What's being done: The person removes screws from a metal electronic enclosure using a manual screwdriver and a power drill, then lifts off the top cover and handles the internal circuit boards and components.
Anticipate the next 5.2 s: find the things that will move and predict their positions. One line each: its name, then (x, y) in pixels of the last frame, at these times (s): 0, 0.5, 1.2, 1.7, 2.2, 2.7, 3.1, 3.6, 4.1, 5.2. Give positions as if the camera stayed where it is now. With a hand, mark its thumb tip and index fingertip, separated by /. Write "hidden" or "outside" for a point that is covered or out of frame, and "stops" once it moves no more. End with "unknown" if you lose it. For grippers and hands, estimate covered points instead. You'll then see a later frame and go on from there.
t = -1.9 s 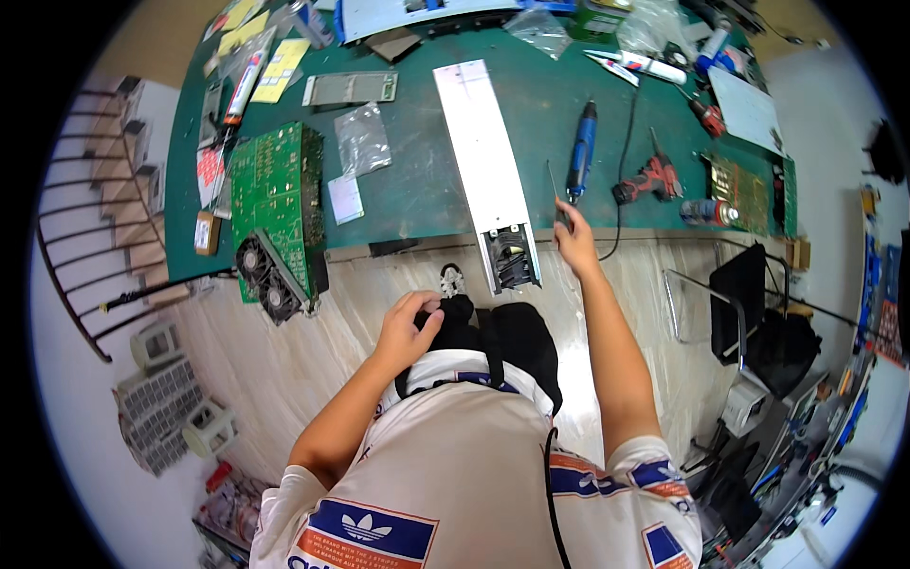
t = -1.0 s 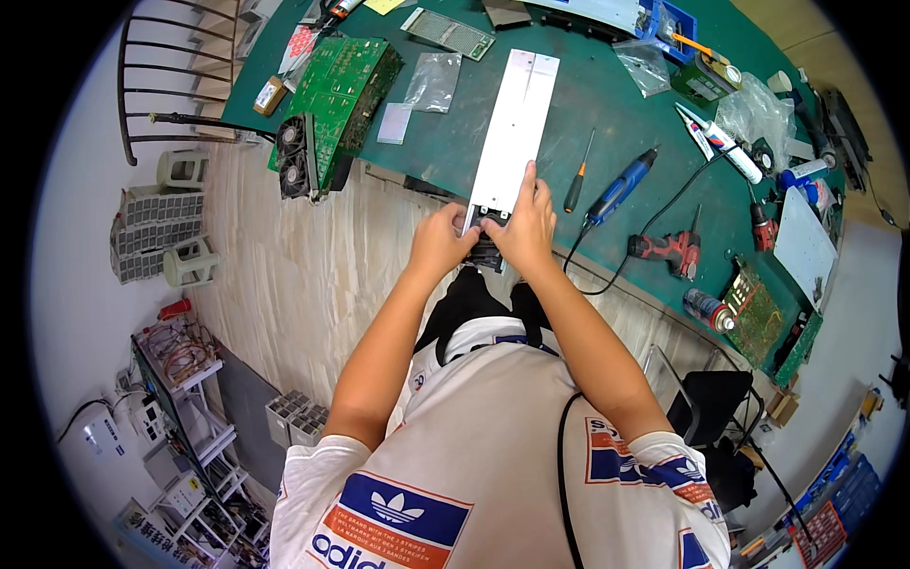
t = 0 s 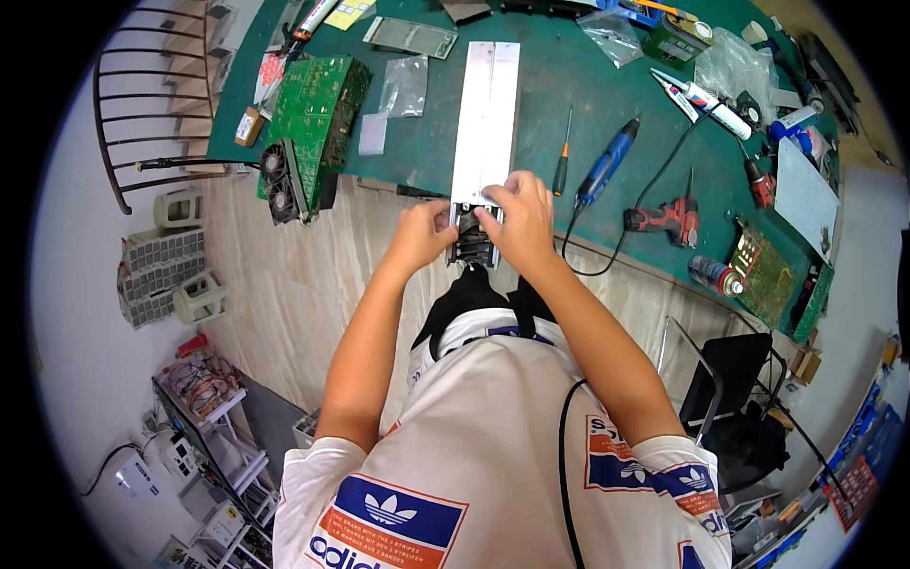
right hand: (486, 215)/(484, 185) (481, 232)/(480, 228) (482, 223)/(484, 219) (473, 217)/(472, 226) (474, 212)/(474, 225) (470, 212)/(471, 222) (472, 214)/(471, 221) (474, 214)/(473, 225) (470, 227)/(469, 228) (473, 216)/(469, 225)

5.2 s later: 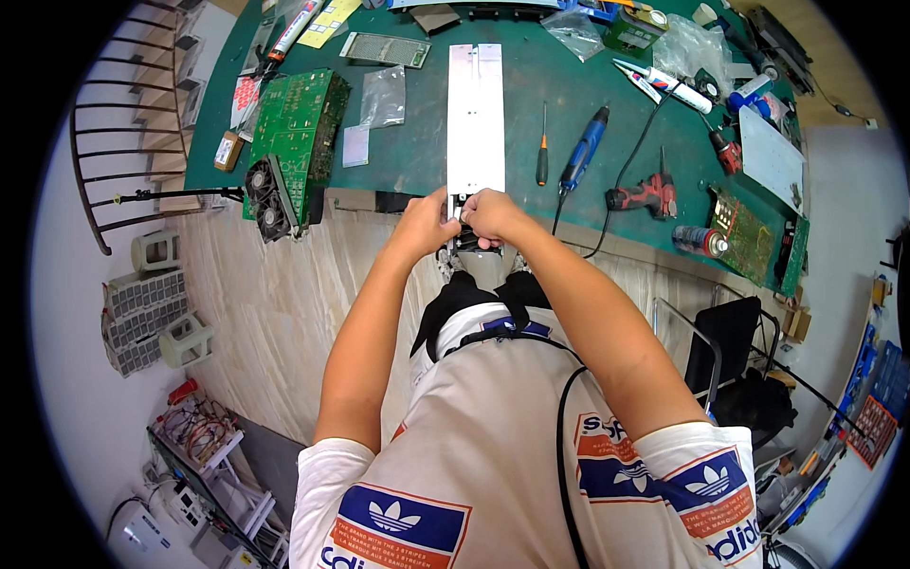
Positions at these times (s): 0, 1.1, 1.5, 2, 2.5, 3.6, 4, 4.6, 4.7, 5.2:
enclosure half with fans and toroid coils: (461, 144) (454, 148) (453, 147) (453, 147) (450, 147) (444, 150) (445, 150) (453, 150) (451, 149) (436, 159)
enclosure half with green board and yellow transformers: (491, 144) (497, 145) (504, 144) (509, 142) (511, 143) (521, 151) (520, 151) (517, 148) (514, 145) (516, 153)
left hand: (453, 224)/(454, 195) (446, 224)/(444, 202) (446, 221)/(441, 197) (442, 218)/(430, 184) (435, 219)/(422, 185) (441, 202)/(409, 180) (441, 140)/(406, 134) (448, 131)/(424, 135) (446, 131)/(423, 136) (427, 137)/(405, 143)
right hand: (466, 213)/(463, 223) (474, 215)/(471, 220) (488, 215)/(484, 219) (492, 219)/(495, 210) (495, 206)/(511, 203) (527, 171)/(561, 150) (516, 158)/(560, 143) (516, 154)/(552, 138) (512, 151)/(550, 134) (520, 154)/(558, 135)

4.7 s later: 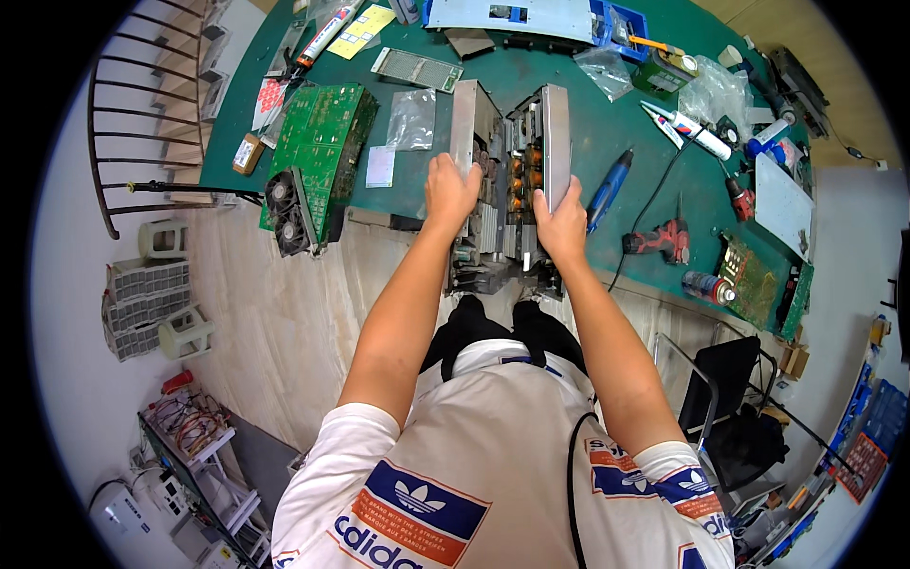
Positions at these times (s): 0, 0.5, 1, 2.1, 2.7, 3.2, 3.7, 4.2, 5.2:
enclosure half with fans and toroid coils: (478, 184) (462, 192) (440, 192) (481, 186) (449, 185) (438, 173) stops
enclosure half with green board and yellow transformers: (540, 186) (543, 195) (559, 202) (576, 219) (533, 214) (521, 199) (523, 200) (522, 205) (532, 205)
black and orange screwdriver: (568, 187) (568, 187) (568, 187) (568, 187) (568, 187) (568, 187) (568, 187) (573, 212) (644, 185)
left hand: (475, 166)/(451, 168) (455, 169)/(433, 173) (398, 164)/(398, 170) (441, 155)/(439, 166) (405, 155)/(400, 166) (463, 298)/(464, 313) (487, 285)/(513, 306) (496, 292)/(521, 300) (533, 296)/(534, 299)
right hand: (539, 193)/(576, 178) (547, 196)/(583, 179) (594, 214)/(609, 194) (608, 249)/(626, 225) (563, 249)/(583, 225) (529, 233)/(562, 220) (555, 233)/(562, 214) (560, 223)/(565, 200) (629, 204)/(650, 179)

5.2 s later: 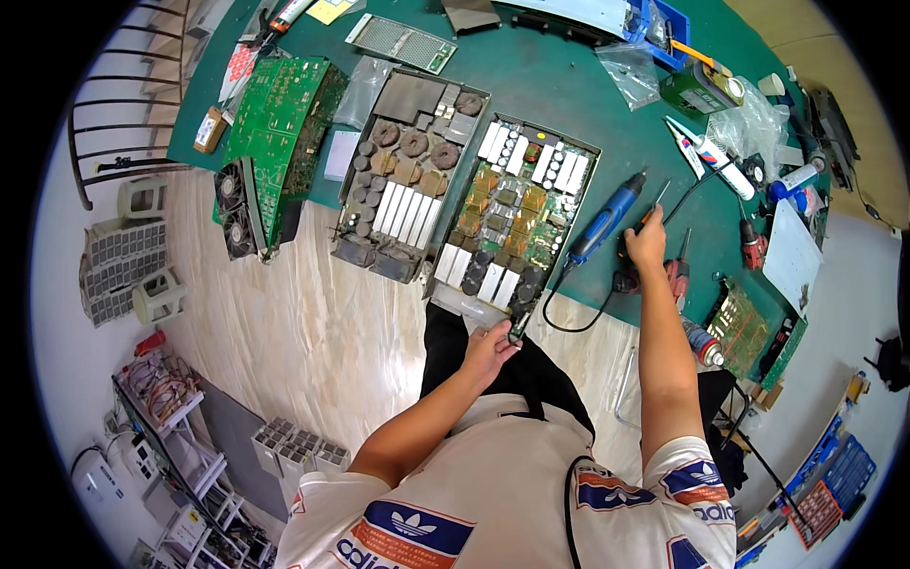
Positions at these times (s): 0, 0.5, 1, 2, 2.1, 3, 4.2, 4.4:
enclosure half with green board and yellow transformers: (515, 223) (515, 218) (521, 185) stops
left hand: (503, 322)/(503, 323) (507, 309)/(505, 313) (498, 296)/(484, 294) (338, 224)/(357, 235) (338, 223)/(356, 234) (329, 245)/(328, 225) (383, 146)/(384, 123) (382, 144)/(378, 124)
right hand: (630, 229)/(659, 205) (636, 257)/(654, 236) (571, 311)/(579, 293) (456, 276)/(438, 277) (457, 276)/(438, 278) (426, 297)/(454, 280) (529, 395)/(542, 392) (553, 377)/(558, 375)

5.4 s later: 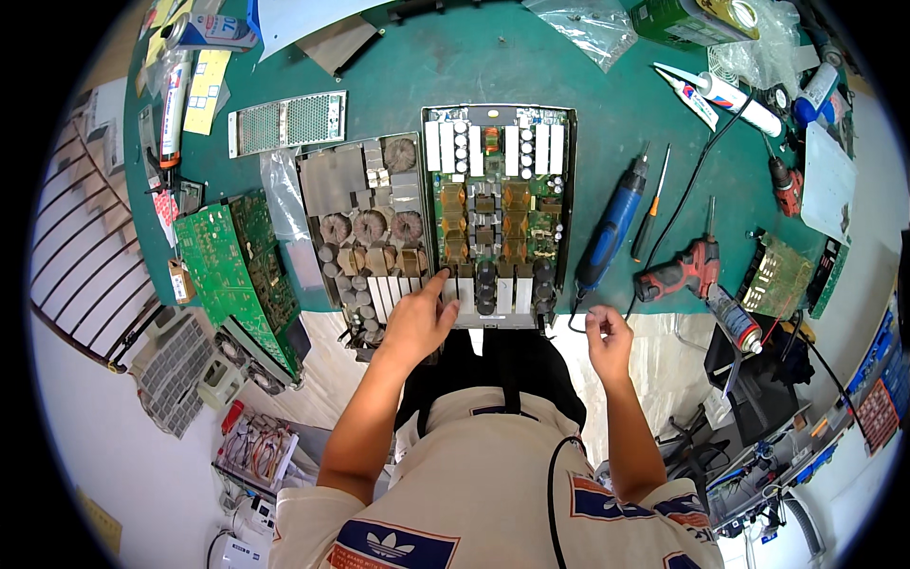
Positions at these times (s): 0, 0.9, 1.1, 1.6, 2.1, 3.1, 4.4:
enclosure half with fans and toroid coils: (370, 242) (370, 242) (370, 242) (370, 242) (384, 248) (407, 248) (398, 257)
left hand: (453, 305)/(443, 271) (452, 289)/(443, 246) (454, 282)/(448, 242) (465, 309)/(457, 268) (347, 259)/(336, 244) (364, 256)/(362, 246) (380, 398)/(375, 388)
right hand: (590, 315)/(592, 315) (539, 283)/(534, 261) (531, 275)/(532, 254) (528, 294)/(536, 276) (443, 245)/(468, 241) (472, 233)/(493, 226) (667, 225)/(663, 231)

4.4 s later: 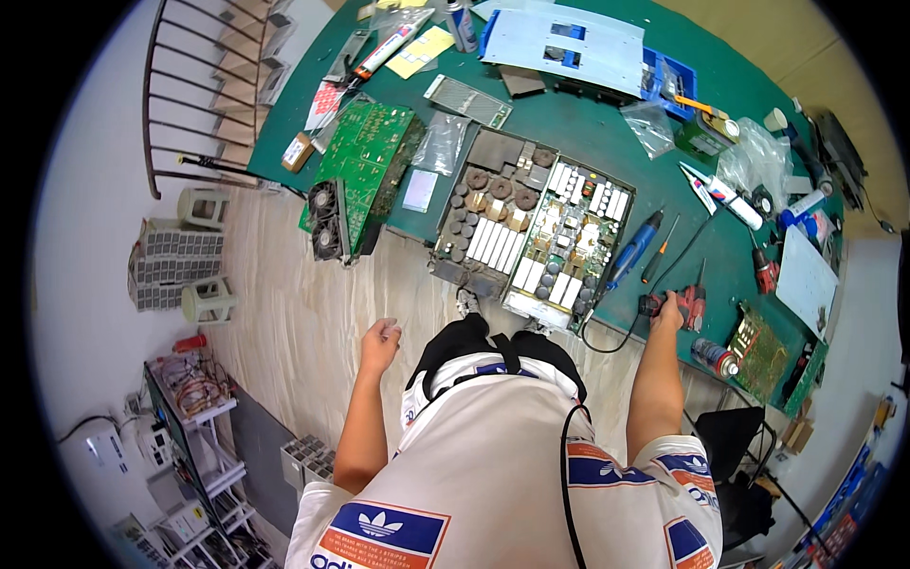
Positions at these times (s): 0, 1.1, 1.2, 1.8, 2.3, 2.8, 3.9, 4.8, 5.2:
red and black cordless drill with long bit: (684, 306) (544, 332) (542, 341) (581, 371) (586, 387) (589, 370) (594, 351) (590, 360) (593, 362)
left hand: (398, 328)/(396, 321) (436, 285)/(448, 262) (441, 288)/(455, 266) (451, 286)/(456, 262) (526, 342)/(532, 333) (571, 385)/(575, 358) (583, 374)/(583, 359) (575, 369)/(580, 353) (563, 358)/(565, 349)
right hand: (670, 290)/(666, 299) (541, 350)/(556, 336) (535, 358)/(549, 346) (560, 386)/(573, 375) (565, 404)/(575, 393) (569, 393)/(583, 374) (588, 380)/(597, 360) (570, 378)/(580, 369) (575, 380)/(583, 376)

